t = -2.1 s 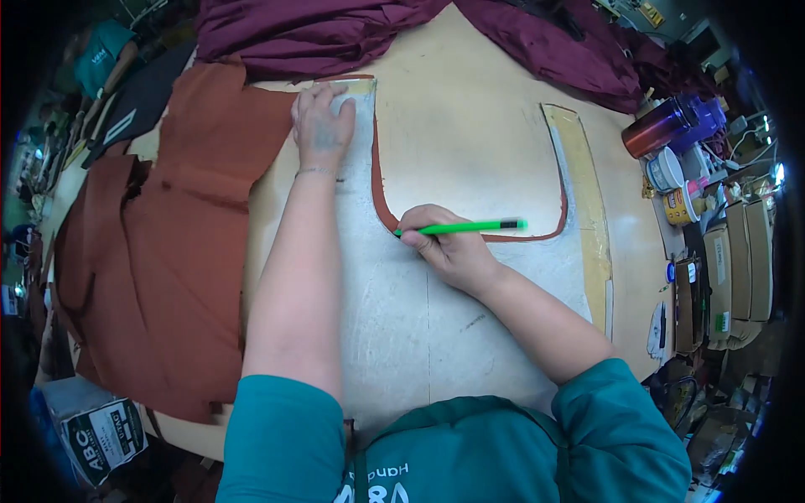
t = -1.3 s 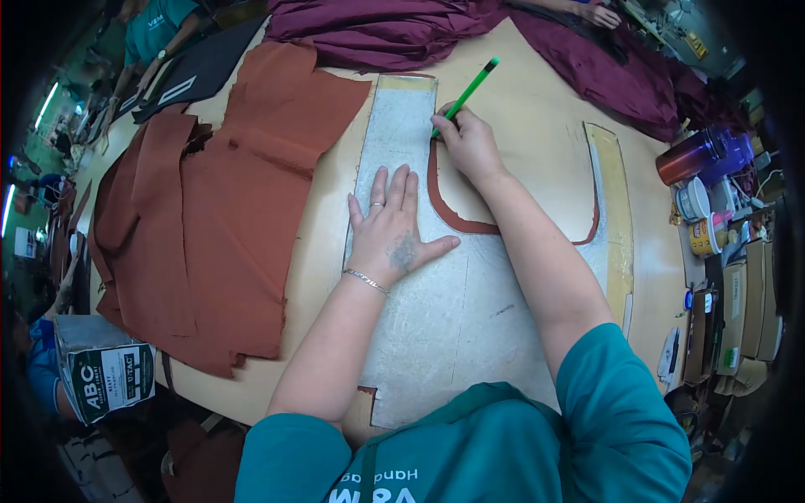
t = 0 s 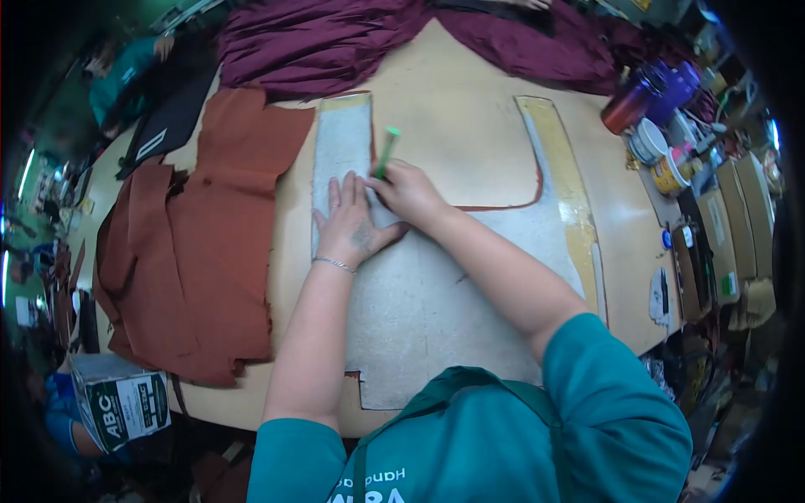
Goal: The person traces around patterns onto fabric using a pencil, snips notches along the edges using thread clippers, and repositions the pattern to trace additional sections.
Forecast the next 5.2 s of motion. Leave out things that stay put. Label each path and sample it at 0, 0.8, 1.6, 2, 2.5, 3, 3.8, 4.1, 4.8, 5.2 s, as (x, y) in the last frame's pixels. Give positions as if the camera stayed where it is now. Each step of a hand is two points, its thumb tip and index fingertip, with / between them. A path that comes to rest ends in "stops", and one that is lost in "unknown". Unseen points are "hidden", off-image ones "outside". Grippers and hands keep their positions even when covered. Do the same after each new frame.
green pencil: (385, 155) (597, 161) (595, 222) (591, 226) stops
left hand: (406, 228)/(354, 178) (351, 251)/(314, 228) (331, 264)/(303, 257) (338, 268)/(307, 246) stops
right hand: (369, 182)/(372, 175) (590, 197)/(585, 191) (589, 250)/(598, 244) (589, 253)/(600, 251) (590, 254)/(600, 253) stops

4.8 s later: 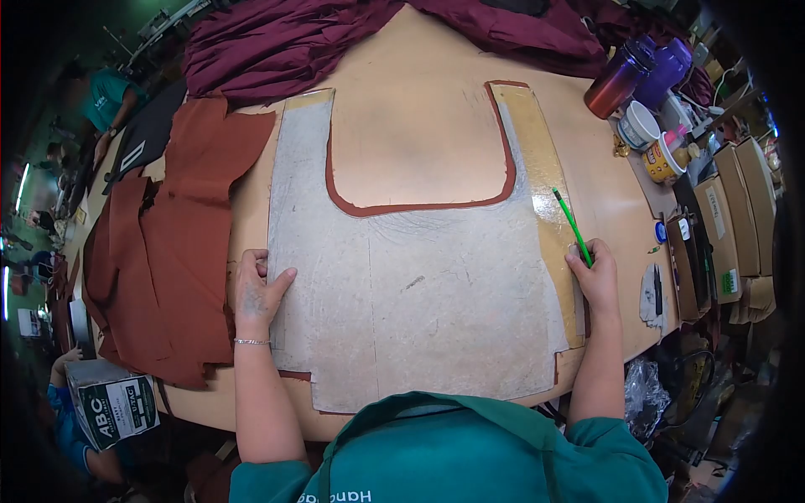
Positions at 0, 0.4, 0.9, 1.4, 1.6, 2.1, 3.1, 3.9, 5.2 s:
green pencil: (572, 228) (572, 226) (576, 225) (576, 223) (578, 224) (500, 163) (398, 153) (408, 159) (539, 66)
grey U-cut pattern template with yellow tape: (423, 283) (420, 283) (408, 281) (407, 281) (413, 285) (416, 276) stops
left hand: (292, 274)/(265, 256) (291, 274)/(264, 256) (291, 274)/(264, 255) (282, 274)/(263, 249) (415, 277)/(415, 251) (472, 276)/(457, 230) (470, 284)/(457, 239) (468, 281)/(456, 236) (472, 279)/(465, 229)
right hand: (570, 257)/(583, 256) (569, 257)/(584, 255) (567, 258)/(580, 252) (567, 258)/(578, 250) (567, 259)/(577, 249) (474, 177)/(463, 180) (387, 200)/(394, 191) (395, 204)/(403, 197) (504, 75)/(507, 75)

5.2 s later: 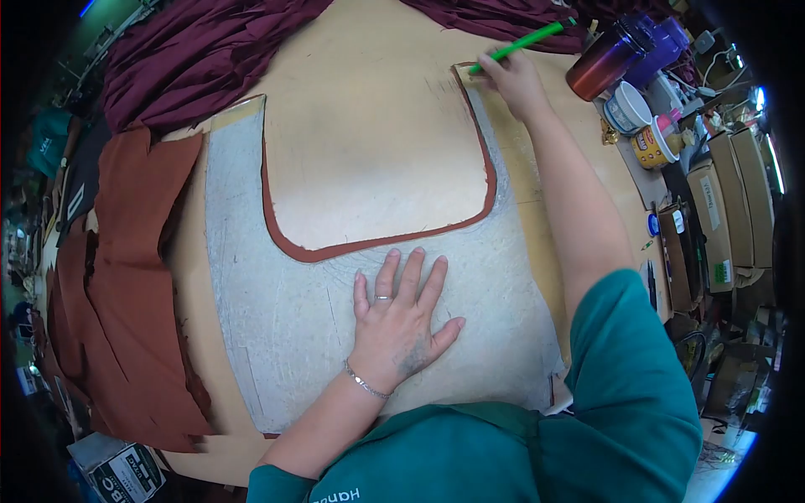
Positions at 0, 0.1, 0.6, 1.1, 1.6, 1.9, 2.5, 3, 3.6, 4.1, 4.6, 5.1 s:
green pencil: (521, 45) (539, 90) (437, 181) (504, 175) (479, 45) (527, 55) (401, 175) (536, 144) (523, 45) (487, 38) (477, 47) (502, 50)
left hand: (456, 322)/(443, 265) (458, 322)/(449, 266) (456, 324)/(444, 273) (457, 321)/(448, 268) (459, 321)/(451, 268) (457, 321)/(449, 267) (457, 324)/(442, 275) (457, 323)/(451, 269) (461, 308)/(441, 261) (496, 114)/(477, 79) stops
right hand: (477, 57)/(480, 57) (498, 110)/(500, 109) (393, 229)/(401, 217) (458, 214)/(465, 206) (464, 78)/(466, 75) (481, 61)/(485, 61) (358, 229)/(368, 219) (501, 180)/(505, 174) (483, 35)/(488, 41) (467, 41)/(475, 44) (469, 46)/(480, 41) (489, 48)/(499, 47)

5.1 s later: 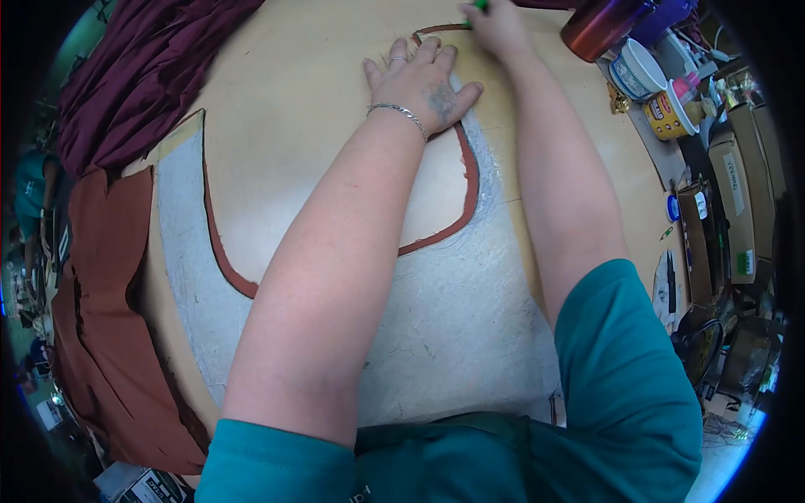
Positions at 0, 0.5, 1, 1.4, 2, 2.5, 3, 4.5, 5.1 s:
green pencil: (477, 8) (499, 20) (517, 16) (567, 48) (627, 179) (620, 184) (683, 246) (595, 318) (599, 313)
left hand: (472, 87)/(447, 46) (475, 91)/(446, 46) (513, 114)/(473, 50) (513, 118)/(478, 51) (563, 271)/(552, 185) (561, 266)/(548, 188) (559, 268)/(545, 187) (248, 430)/(228, 416) (250, 433)/(228, 417)
right hand: (460, 7)/(472, 4) (497, 4)/(502, 7) (500, 6)/(501, 12) (528, 46)/(531, 54) (586, 184)/(591, 182) (583, 205)/(587, 196) (634, 288)/(630, 275) (586, 363)/(594, 349) (584, 361)/(594, 342)

